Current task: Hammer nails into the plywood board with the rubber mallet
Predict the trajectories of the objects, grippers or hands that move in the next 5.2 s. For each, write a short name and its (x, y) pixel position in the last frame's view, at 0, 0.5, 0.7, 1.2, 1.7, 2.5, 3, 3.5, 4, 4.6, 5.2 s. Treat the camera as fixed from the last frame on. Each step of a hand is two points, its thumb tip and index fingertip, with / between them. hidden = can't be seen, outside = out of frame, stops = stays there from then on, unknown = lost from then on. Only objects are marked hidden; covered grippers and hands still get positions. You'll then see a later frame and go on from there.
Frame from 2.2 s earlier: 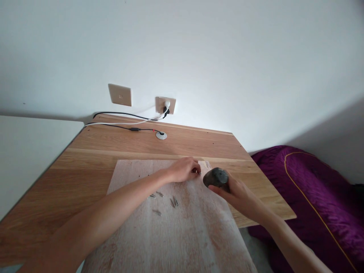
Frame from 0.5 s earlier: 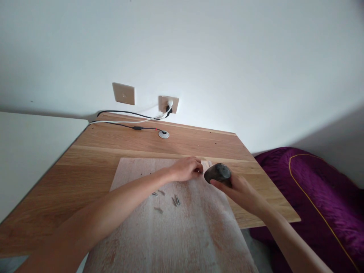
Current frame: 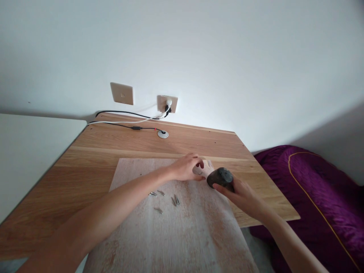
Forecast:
small steel nail: hidden hidden hidden hidden (192, 190) (192, 170) stops
left hand: (203, 179)/(201, 170) (178, 203)/(180, 211) (180, 204)/(180, 213) (180, 202)/(180, 206) (187, 190)/(193, 194) (189, 172)/(194, 173) (192, 173)/(195, 174) (193, 174)/(195, 175) (194, 173)/(195, 173) (193, 173)/(192, 174) (191, 172)/(195, 174)

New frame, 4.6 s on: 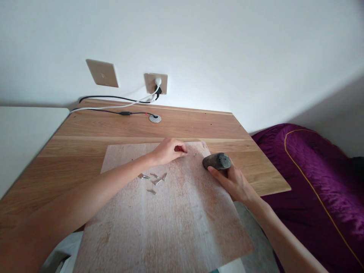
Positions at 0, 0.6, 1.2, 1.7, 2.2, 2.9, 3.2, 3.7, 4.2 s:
rubber mallet: (217, 162) (217, 162) (217, 162) (217, 161) (213, 154) (197, 151) (197, 151) (200, 148) (196, 151)
right hand: (210, 167)/(213, 163) (210, 167)/(214, 163) (209, 167)/(214, 163) (209, 166)/(213, 162) (205, 161)/(211, 158) (191, 158)/(195, 155) stops

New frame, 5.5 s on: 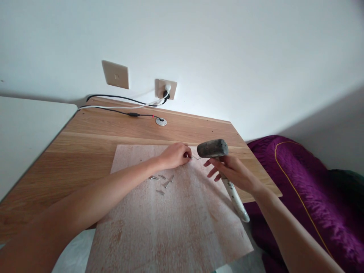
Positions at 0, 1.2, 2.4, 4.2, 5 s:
rubber mallet: (214, 149) (204, 153) (207, 167) hidden (206, 167)
small steel nail: hidden hidden (175, 176) (180, 155) (181, 155)
left hand: (186, 158)/(190, 159) (186, 159)/(189, 161) (170, 178)/(174, 182) (179, 157)/(183, 160) (179, 158)/(183, 161)
right hand: (209, 160)/(208, 167) (206, 162)/(204, 165) (210, 178)/(207, 179) unknown

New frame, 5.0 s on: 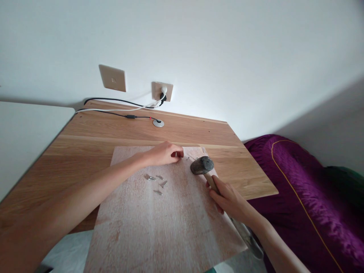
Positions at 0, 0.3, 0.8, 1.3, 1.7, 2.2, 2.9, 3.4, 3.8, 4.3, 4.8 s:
rubber mallet: (202, 166) (201, 165) (197, 152) (192, 155) (189, 157) (191, 157) (190, 157) (190, 156) (189, 156) (190, 157) (197, 169)
right hand: (210, 191)/(208, 190) (208, 186)/(207, 188) (199, 170)/(206, 179) (195, 172)/(201, 181) (194, 174)/(200, 182) (195, 173)/(202, 182) (195, 173)/(201, 180) (196, 173)/(202, 179) (197, 172)/(201, 178) (195, 174)/(200, 181) (204, 184)/(204, 191)

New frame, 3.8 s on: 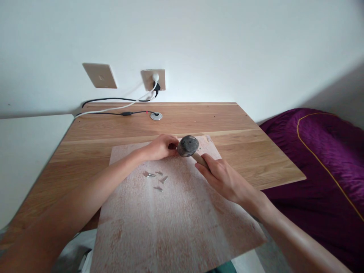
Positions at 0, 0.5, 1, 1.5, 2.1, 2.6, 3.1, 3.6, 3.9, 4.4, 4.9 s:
rubber mallet: (188, 147) (191, 149) (200, 160) (200, 159) (200, 159) (200, 160) (200, 160) (186, 145) (183, 143) (178, 148) (178, 149)
small steel nail: hidden hidden hidden (163, 172) (169, 143) (169, 146) stops
left hand: (179, 153)/(180, 154) (179, 153)/(178, 154) (175, 154)/(177, 152) (158, 176)/(158, 175) (170, 147)/(173, 146) (172, 153)/(169, 151) (171, 154)/(167, 155) (169, 154)/(175, 148) stops
right hand: (198, 164)/(204, 170) (197, 167)/(204, 174) (208, 177)/(209, 184) (209, 178)/(209, 182) (209, 178)/(209, 181) (209, 178)/(210, 183) (208, 177)/(209, 183) (194, 164)/(201, 173) (189, 161)/(197, 169) (186, 166)/(193, 172) (186, 167)/(193, 173)

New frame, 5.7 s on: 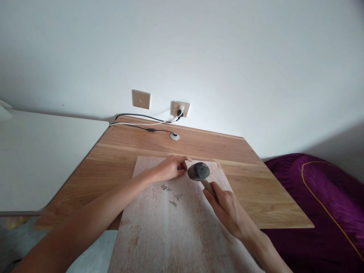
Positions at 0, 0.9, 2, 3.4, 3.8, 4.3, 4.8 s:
rubber mallet: (199, 172) (203, 182) (203, 182) (201, 178) (189, 168) (189, 166) (188, 165)
left hand: (183, 171)/(193, 163) (178, 202)/(178, 208) (177, 169)/(179, 171) (176, 171)/(181, 169) (176, 171)/(182, 165) (175, 171)/(185, 163) (175, 171)/(184, 160)
right hand: (205, 191)/(209, 199) (210, 201)/(211, 207) (209, 200)/(213, 211) (206, 197)/(211, 206) (196, 185)/(202, 193) (197, 183)/(201, 190) (196, 182)/(202, 188)

